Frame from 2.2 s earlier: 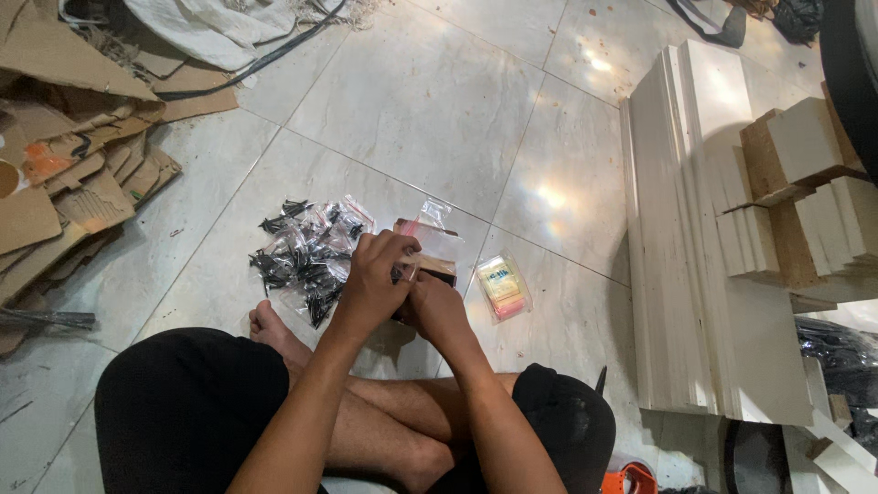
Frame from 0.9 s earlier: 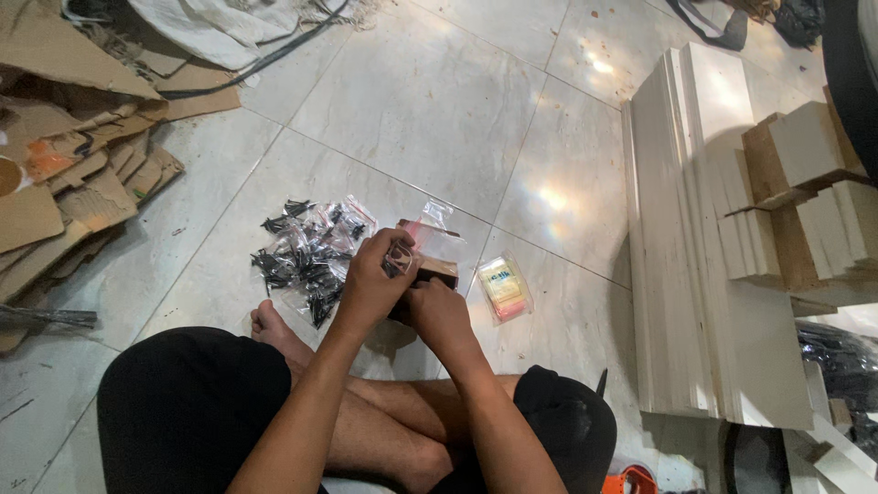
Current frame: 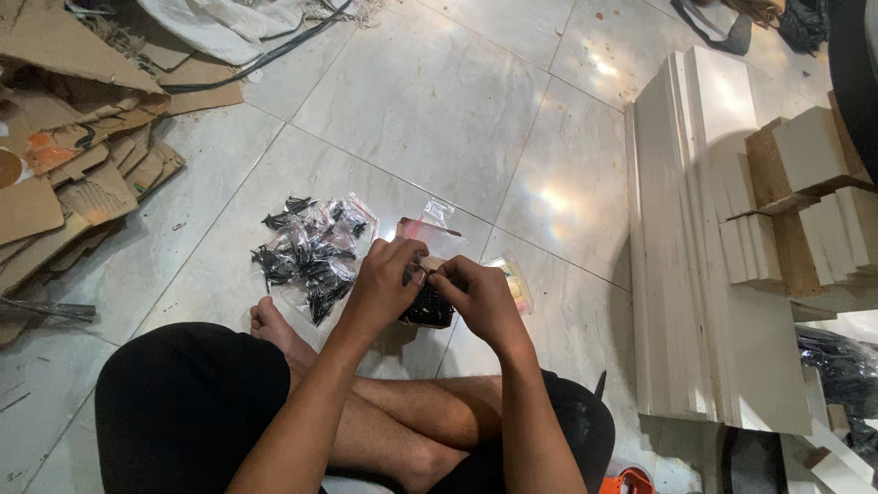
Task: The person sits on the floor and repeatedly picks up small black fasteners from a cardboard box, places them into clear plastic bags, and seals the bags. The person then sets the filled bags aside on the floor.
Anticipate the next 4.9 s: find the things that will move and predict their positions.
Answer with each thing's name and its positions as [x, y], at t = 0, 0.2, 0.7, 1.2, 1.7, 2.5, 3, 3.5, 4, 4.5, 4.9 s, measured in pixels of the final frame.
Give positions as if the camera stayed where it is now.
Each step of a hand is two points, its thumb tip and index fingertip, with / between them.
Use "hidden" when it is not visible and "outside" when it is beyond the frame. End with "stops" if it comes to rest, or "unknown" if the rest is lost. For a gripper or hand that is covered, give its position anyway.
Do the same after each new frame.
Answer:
small clear zip bag of black screws: [414, 273] [417, 273] [397, 250] [421, 280] [415, 278] [418, 265] [422, 260] [432, 261] [418, 255] [431, 257] [436, 267]
left hand: [419, 278]/[425, 255] [421, 281]/[428, 256] [420, 252]/[411, 238] [420, 264]/[434, 235] [406, 237]/[429, 241] [409, 249]/[415, 243] [404, 246]/[410, 221] [414, 253]/[420, 244] [403, 244]/[408, 216] [418, 263]/[418, 230] [431, 262]/[432, 241]
right hand: [434, 281]/[439, 281] [425, 274]/[429, 270] [430, 282]/[431, 278] [433, 264]/[426, 249] [428, 267]/[431, 264] [439, 266]/[439, 260] [445, 260]/[443, 252] [456, 252]/[454, 247] [435, 259]/[431, 250] [449, 256]/[444, 246] [452, 257]/[453, 247]

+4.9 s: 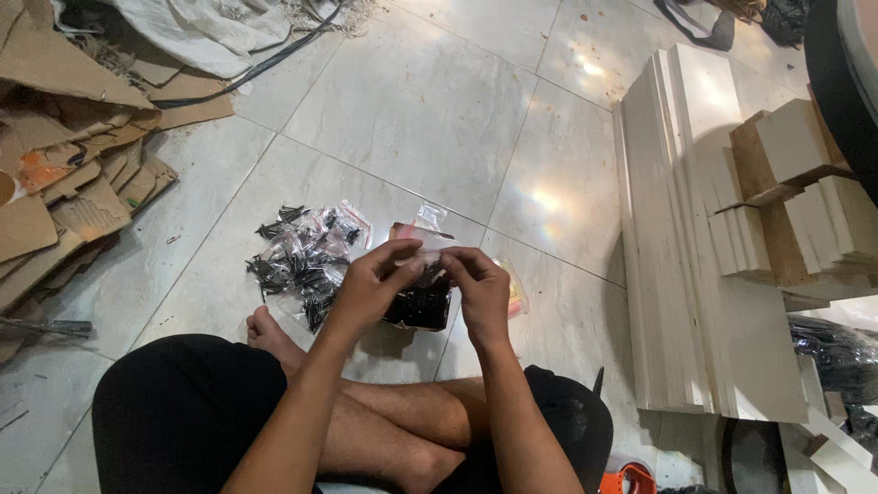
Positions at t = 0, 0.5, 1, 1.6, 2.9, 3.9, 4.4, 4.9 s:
small clear zip bag of black screws: [427, 268] [422, 271] [422, 271] [415, 276] [350, 232] stops
small clear zip bag of black screws: hidden hidden hidden hidden [429, 247] [428, 269] [416, 275] [423, 284]
left hand: [422, 263]/[423, 243] [416, 256]/[417, 253] [421, 260]/[421, 255] [416, 266]/[418, 263] [374, 247]/[371, 238] [414, 261]/[415, 259] [416, 263]/[413, 267] [414, 286]/[405, 286]
right hand: [443, 258]/[444, 249] [434, 259]/[434, 256] [432, 261]/[429, 261] [424, 273]/[425, 274] [453, 258]/[463, 252] [457, 251]/[457, 241] [410, 282]/[413, 279] [430, 279]/[435, 280]

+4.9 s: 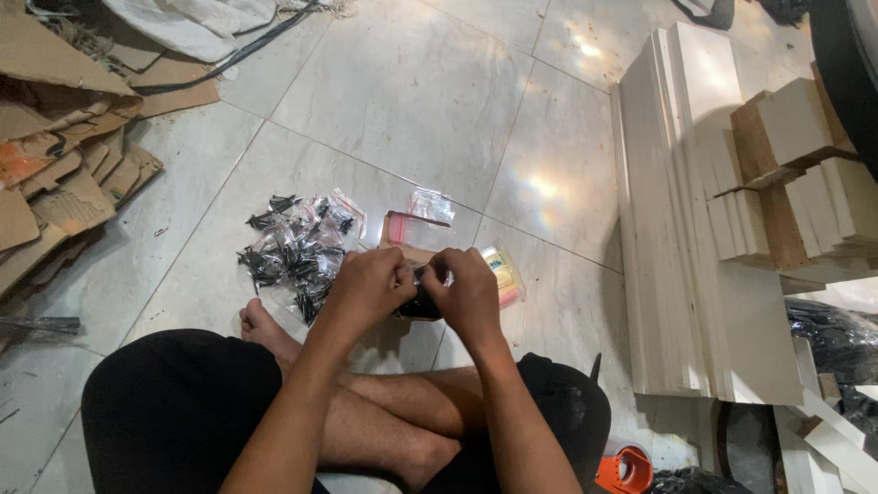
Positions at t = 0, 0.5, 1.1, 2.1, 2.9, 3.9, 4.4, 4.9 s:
small clear zip bag of black screws: [418, 276] [415, 269] [408, 274] [381, 250] [403, 270] [384, 255] [382, 258] [397, 265]
left hand: [409, 277]/[399, 278] [414, 280]/[421, 245] [415, 281]/[414, 261] [403, 257]/[393, 242] [426, 278]/[422, 260] [408, 256]/[399, 238] [405, 258]/[397, 241] [418, 266]/[411, 251]
right hand: [425, 270]/[430, 271] [419, 270]/[425, 259] [410, 269]/[408, 265] [411, 300]/[403, 300] [446, 252]/[446, 240] [427, 279]/[421, 271] [408, 292]/[408, 286] [430, 260]/[422, 247]

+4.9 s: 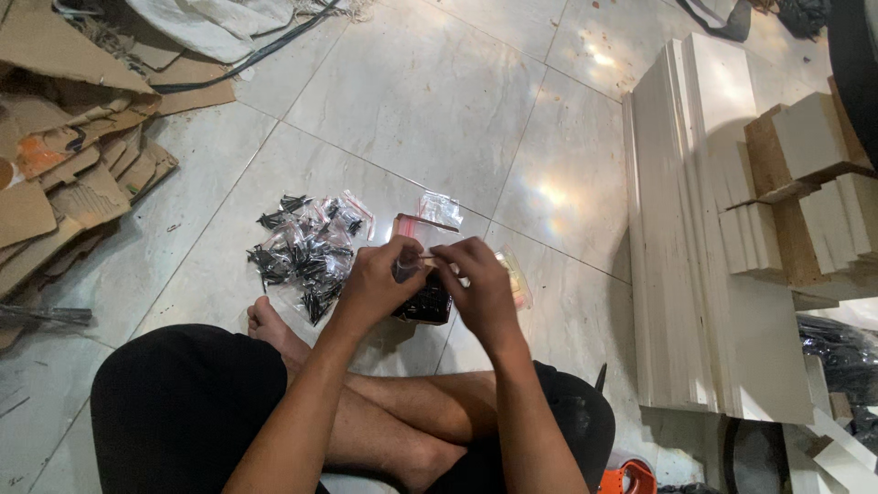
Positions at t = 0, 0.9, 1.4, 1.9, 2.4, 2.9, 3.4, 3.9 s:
small clear zip bag of black screws: [405, 268] [389, 260] [405, 269] [389, 261] [387, 258] [406, 271] [390, 260] [387, 259]
left hand: [425, 270]/[419, 254] [414, 259]/[401, 244] [428, 277]/[424, 255] [417, 261]/[403, 244] [411, 258]/[399, 242] [429, 275]/[423, 256] [416, 261]/[403, 244] [414, 257]/[399, 244]
right hand: [438, 264]/[430, 251] [409, 282]/[414, 278] [427, 254]/[435, 239] [404, 291]/[402, 286] [413, 280]/[411, 273] [419, 259]/[424, 246] [413, 293]/[411, 288] [423, 280]/[424, 272]

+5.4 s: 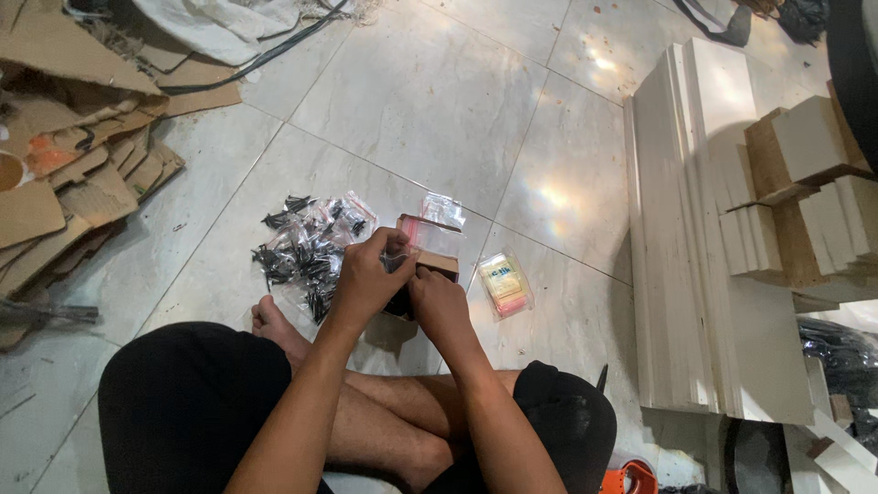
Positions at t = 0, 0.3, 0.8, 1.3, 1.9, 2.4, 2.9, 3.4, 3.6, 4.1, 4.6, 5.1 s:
small clear zip bag of black screws: [394, 259] [393, 259] [413, 272] [391, 259] [391, 260] [395, 264] [408, 270] [422, 273] stops
left hand: [420, 258]/[405, 245] [416, 257]/[406, 243] [432, 276]/[428, 255] [418, 257]/[405, 244] [416, 258]/[403, 243] [420, 262]/[411, 248] [428, 272]/[423, 251] [432, 277]/[432, 250] [423, 251]/[428, 251] [423, 249]/[425, 245] [427, 259]/[426, 254] [420, 253]/[420, 251]
right hand: [418, 295]/[412, 289] [437, 273]/[431, 261] [426, 259]/[431, 246] [411, 294]/[410, 290] [409, 296]/[406, 290] [442, 259]/[451, 237] [441, 256]/[437, 245] [444, 261]/[443, 264] [453, 254]/[448, 256] [441, 256]/[438, 256] [428, 260]/[428, 260] [434, 256]/[432, 256]

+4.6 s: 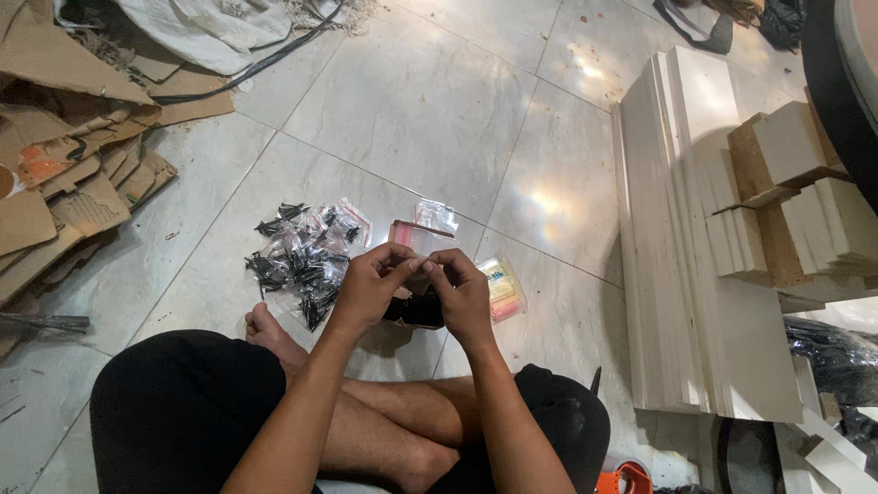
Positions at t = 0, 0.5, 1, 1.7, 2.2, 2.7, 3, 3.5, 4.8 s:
small clear zip bag of black screws: [418, 274] [416, 273] [414, 273] [387, 241] [339, 243] [323, 249] stops
small empty clear zip bag: hidden hidden hidden hidden [426, 243] [424, 248] [429, 261] [407, 273] [416, 276]
left hand: [421, 263]/[419, 258] [414, 257]/[414, 254] [415, 255]/[419, 254] [369, 247]/[375, 248] [365, 250]/[356, 233] [405, 247]/[414, 256] [413, 256]/[416, 260] [411, 255]/[403, 264] [416, 280]/[414, 239]
right hand: [421, 263]/[422, 263] [428, 260]/[426, 260] [425, 261]/[426, 262] [473, 243]/[471, 238] [452, 248]/[456, 254] [465, 244]/[463, 249] [467, 250]/[469, 257] [404, 274]/[425, 265] [431, 273]/[437, 277]

